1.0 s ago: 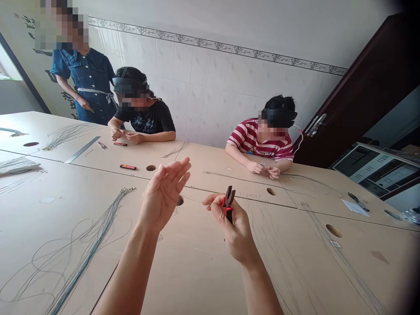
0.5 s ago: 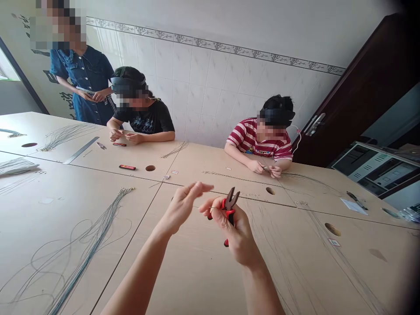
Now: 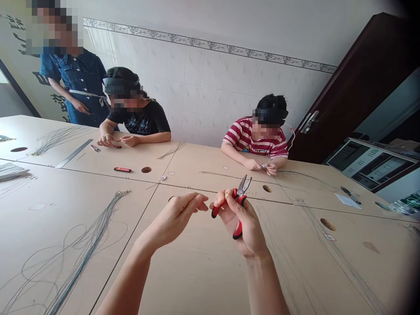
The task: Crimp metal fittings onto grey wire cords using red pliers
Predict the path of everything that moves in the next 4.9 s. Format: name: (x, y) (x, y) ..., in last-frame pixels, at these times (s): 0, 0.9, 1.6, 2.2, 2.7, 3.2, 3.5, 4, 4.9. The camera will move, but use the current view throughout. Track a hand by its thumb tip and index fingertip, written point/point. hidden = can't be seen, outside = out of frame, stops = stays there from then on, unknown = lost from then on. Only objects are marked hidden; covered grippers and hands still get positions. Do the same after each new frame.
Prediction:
red-handled pliers: (237, 199) (234, 201) (215, 213) (221, 209) (220, 206) (218, 208) (220, 207) (217, 208) (221, 203)
grey wire cord with metal fitting: (211, 199) (208, 211) (194, 201) (203, 201) (203, 203) (201, 203) (200, 202) (202, 202) (195, 202)
left hand: (202, 198)/(210, 209) (204, 219)/(197, 254) (177, 178)/(199, 175) (197, 196)/(205, 203) (198, 200)/(199, 211) (197, 200)/(195, 210) (196, 198)/(194, 209) (197, 202)/(194, 211) (190, 201)/(188, 211)
right hand: (228, 195)/(227, 204) (228, 195)/(228, 202) (202, 208)/(200, 214) (209, 204)/(207, 209) (208, 204)/(208, 210) (206, 205)/(206, 208) (204, 207)/(206, 203) (209, 206)/(208, 208) (221, 201)/(216, 201)

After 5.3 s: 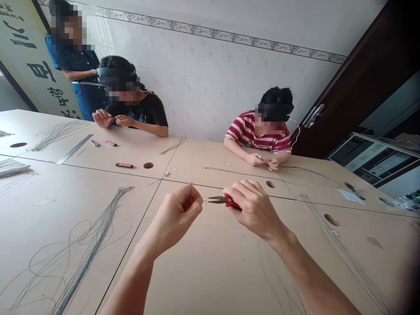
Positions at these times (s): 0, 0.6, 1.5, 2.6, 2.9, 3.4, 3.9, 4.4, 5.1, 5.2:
red-handled pliers: (227, 201) (226, 201) (233, 201) (236, 210) (237, 214) (240, 216) (241, 218) (241, 221) (212, 220) (207, 221)
grey wire cord with metal fitting: (203, 201) (204, 203) (208, 203) (211, 210) (212, 215) (213, 217) (215, 218) (214, 222) (192, 216) (192, 218)
left hand: (197, 201)/(195, 210) (199, 203)/(197, 211) (203, 208)/(203, 219) (195, 183)/(182, 197) (197, 186)/(184, 199) (200, 188)/(186, 200) (200, 190)/(187, 201) (191, 190)/(177, 201) (174, 187)/(162, 202) (176, 188)/(164, 203)
right hand: (230, 197)/(225, 198) (228, 196)/(224, 197) (236, 195)/(230, 197) (245, 201)/(238, 206) (249, 204)/(242, 210) (251, 207)/(245, 214) (254, 209)/(246, 216) (258, 211)/(250, 217) (203, 222)/(203, 222) (196, 223)/(197, 220)

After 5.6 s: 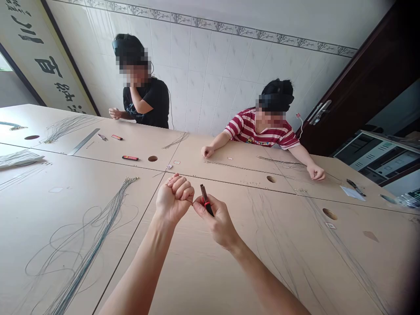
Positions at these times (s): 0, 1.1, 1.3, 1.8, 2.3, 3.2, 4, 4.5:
red-handled pliers: (206, 201) (196, 209) (197, 208) (198, 209) (201, 202) stops
grey wire cord with metal fitting: (192, 204) (173, 194) (179, 201) (186, 205) (184, 206) (181, 201) (182, 201) (184, 201)
left hand: (179, 176)/(169, 188) (154, 182)/(163, 182) (171, 190)/(175, 193) (183, 205)/(184, 210) (179, 204)/(177, 212) (179, 196)/(174, 207) (179, 197)/(174, 207) (183, 197)/(177, 207)
right hand: (196, 203)/(200, 212) (187, 206)/(198, 214) (188, 205)/(196, 212) (189, 208)/(198, 214) (190, 205)/(188, 208) (205, 201)/(201, 200) (203, 200)/(200, 201) (205, 198)/(203, 199)

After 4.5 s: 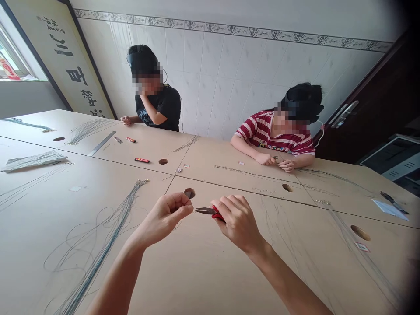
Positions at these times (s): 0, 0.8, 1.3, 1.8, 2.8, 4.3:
red-handled pliers: (215, 212) (218, 214) (219, 214) (219, 214) (225, 212) (238, 218)
grey wire cord with metal fitting: (194, 209) (197, 212) (198, 213) (198, 213) (202, 210) (202, 220)
left hand: (192, 205)/(187, 216) (196, 207)/(190, 218) (197, 208)/(190, 219) (197, 209)/(191, 219) (200, 215)/(198, 215) (196, 198)/(200, 213)
right hand: (216, 207)/(214, 208) (219, 208)/(216, 208) (221, 209)/(216, 208) (220, 208)/(216, 209) (228, 206)/(223, 208) (243, 209)/(237, 212)

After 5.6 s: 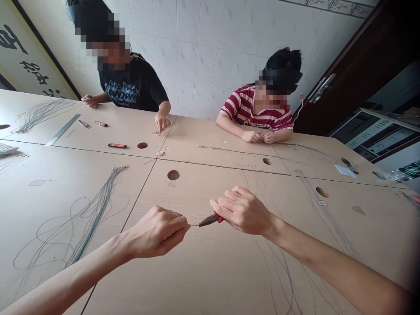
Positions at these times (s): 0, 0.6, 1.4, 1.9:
red-handled pliers: (217, 217) (211, 217) (212, 209) (208, 213)
grey wire cord with metal fitting: (193, 225) (188, 225) (192, 214) (192, 218)
left hand: (184, 224)/(175, 237) (179, 225)/(176, 236) (188, 213)/(185, 221) (194, 215)/(191, 222)
right hand: (219, 204)/(214, 203) (214, 204)/(212, 207) (200, 218)/(197, 214) (194, 218)/(192, 218)

